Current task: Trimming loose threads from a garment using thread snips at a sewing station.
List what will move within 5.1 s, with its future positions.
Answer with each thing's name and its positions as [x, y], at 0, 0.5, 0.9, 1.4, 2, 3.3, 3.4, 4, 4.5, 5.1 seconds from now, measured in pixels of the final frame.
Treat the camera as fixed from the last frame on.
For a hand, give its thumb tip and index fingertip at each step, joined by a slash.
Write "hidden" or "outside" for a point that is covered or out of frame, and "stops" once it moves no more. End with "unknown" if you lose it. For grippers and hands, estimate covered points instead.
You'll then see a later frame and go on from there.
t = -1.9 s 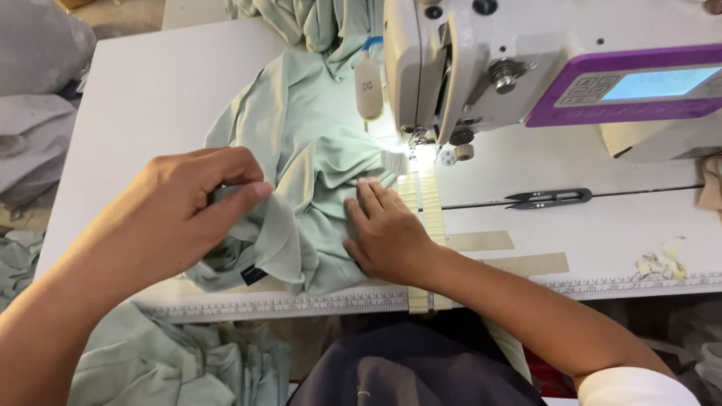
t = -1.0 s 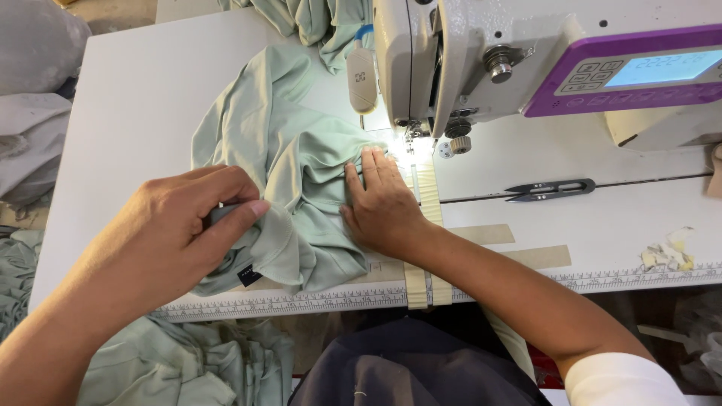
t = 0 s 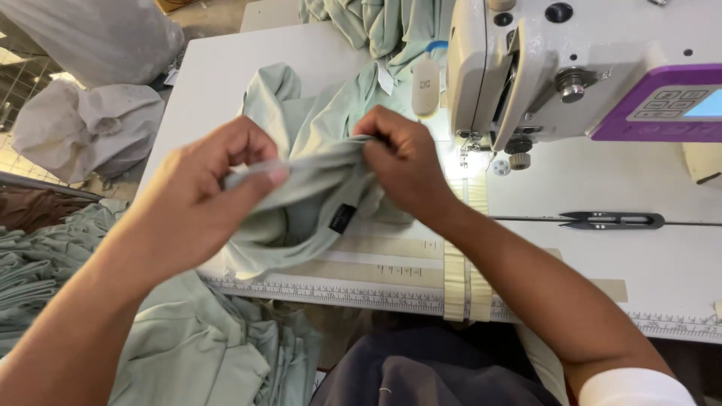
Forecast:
mint green shirt: [310, 169] [327, 171] [319, 163] [314, 167] [323, 159] [328, 151] stops
black thread snips: [614, 220] [614, 220] [614, 220] [485, 200] [462, 180] [461, 185] [466, 183] [455, 183] stops
left hand: [286, 175]/[276, 176] [427, 202]/[444, 165] [442, 176]/[456, 147] [438, 174]/[435, 132] [434, 175]/[431, 134] [436, 178]/[436, 132] [430, 177]/[432, 129] [431, 178]/[427, 131] [433, 179]/[431, 133] [425, 180]/[427, 126]
right hand: [368, 148]/[362, 156] [588, 233]/[569, 197] [621, 221]/[599, 196] [497, 198]/[486, 193] [453, 179]/[465, 177] [460, 185]/[468, 189] [461, 184]/[468, 185] [449, 182]/[460, 184] [448, 185]/[459, 185] [454, 184]/[461, 187]

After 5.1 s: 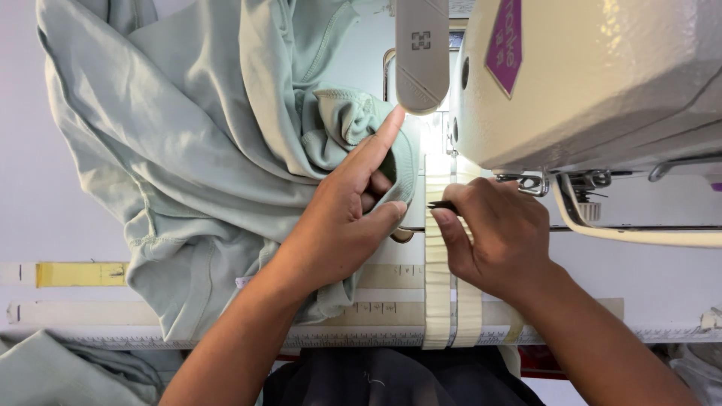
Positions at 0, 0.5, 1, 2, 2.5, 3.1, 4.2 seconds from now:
black thread snips: [446, 205] [436, 203] [434, 205] [433, 207] [449, 204] [435, 201] [431, 204]
left hand: [401, 205]/[400, 107] [410, 198]/[387, 105] [409, 200]/[393, 109] [409, 202]/[380, 104] [400, 198]/[427, 165] [400, 196]/[416, 138] [400, 194]/[409, 129]
right hand: [443, 210]/[447, 202] [433, 205]/[444, 199] [427, 209]/[442, 199] [426, 209]/[441, 202] [445, 208]/[449, 203] [430, 206]/[441, 200] [427, 207]/[440, 202]

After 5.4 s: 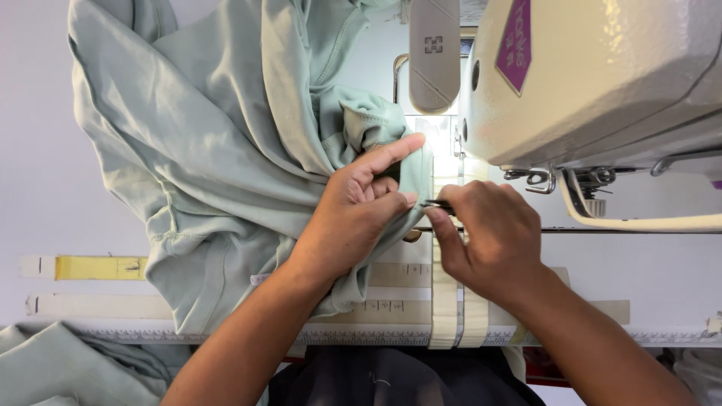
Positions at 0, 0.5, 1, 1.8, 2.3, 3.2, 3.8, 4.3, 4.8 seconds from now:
mint green shirt: [246, 158] [247, 158] [238, 207] [243, 168] [246, 165] stops
black thread snips: [442, 204] [439, 253] [441, 346] [452, 193] stops
left hand: [412, 197]/[423, 134] [409, 199]/[427, 147] [386, 266]/[414, 205] [417, 188]/[438, 156] [417, 187]/[440, 155] [418, 186]/[438, 143] [418, 187]/[440, 146] [416, 189]/[442, 148] [417, 190]/[438, 140]
right hand: [436, 208]/[444, 203] [435, 225]/[426, 218] [412, 309]/[404, 279] [442, 195]/[451, 182] [443, 186]/[454, 182] [447, 195]/[453, 189] [442, 189]/[452, 182] [443, 188]/[453, 184] [445, 195]/[454, 188]

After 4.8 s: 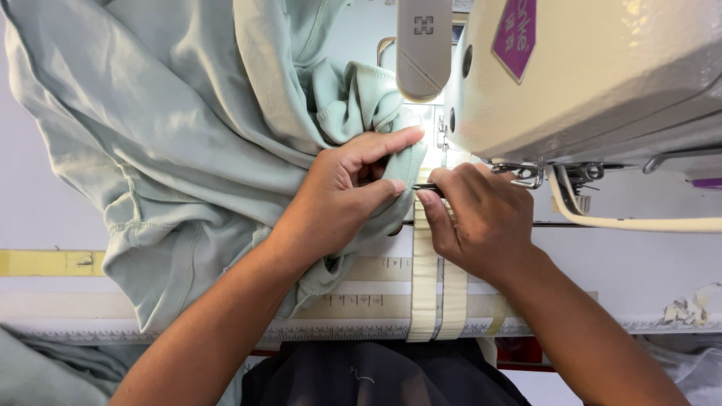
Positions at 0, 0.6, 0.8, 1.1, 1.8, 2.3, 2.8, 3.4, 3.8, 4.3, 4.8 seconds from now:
black thread snips: [430, 188] [431, 184] [427, 186] [424, 196] [430, 185] [426, 189] [434, 186] [427, 190] [429, 212] [430, 194] [429, 191]
left hand: [400, 185]/[422, 133] [398, 186]/[423, 132] [397, 188]/[425, 135] [398, 187]/[422, 132] [397, 186]/[414, 118] [396, 189]/[420, 125] [402, 183]/[421, 128] [400, 188]/[423, 130] [399, 180]/[421, 126] [405, 191]/[413, 116] [402, 191]/[417, 121]
right hand: [427, 190]/[437, 183] [427, 185]/[438, 181] [425, 186]/[437, 181] [425, 199]/[430, 193] [426, 189]/[433, 182] [424, 192]/[432, 184] [432, 189]/[439, 178] [424, 192]/[434, 182] [431, 217]/[431, 204] [427, 197]/[434, 189] [425, 193]/[436, 186]

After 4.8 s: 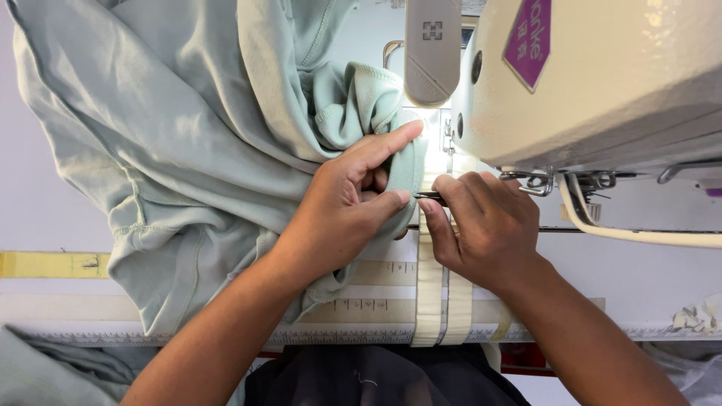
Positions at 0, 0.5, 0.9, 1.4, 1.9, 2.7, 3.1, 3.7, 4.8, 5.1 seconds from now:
left hand: [406, 196]/[422, 125] [403, 198]/[425, 130] [408, 200]/[428, 130] [409, 199]/[429, 131] [406, 204]/[432, 135] [403, 202]/[420, 123] [402, 202]/[418, 124] [407, 202]/[425, 128] [396, 198]/[408, 116] [398, 200]/[409, 119]

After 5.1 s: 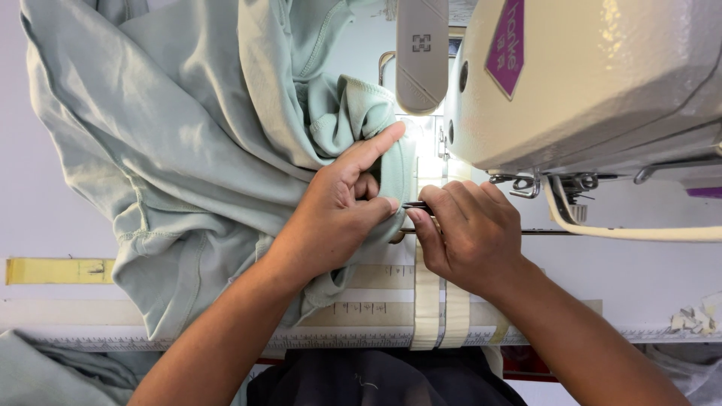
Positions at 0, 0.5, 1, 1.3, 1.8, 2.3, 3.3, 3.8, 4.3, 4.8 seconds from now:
left hand: [394, 204]/[403, 126] [395, 200]/[402, 122] [396, 203]/[408, 125] [401, 205]/[410, 127] [398, 201]/[400, 120] [391, 200]/[395, 116] [390, 203]/[384, 114] [388, 198]/[373, 110] [389, 199]/[375, 112] [396, 202]/[388, 111]

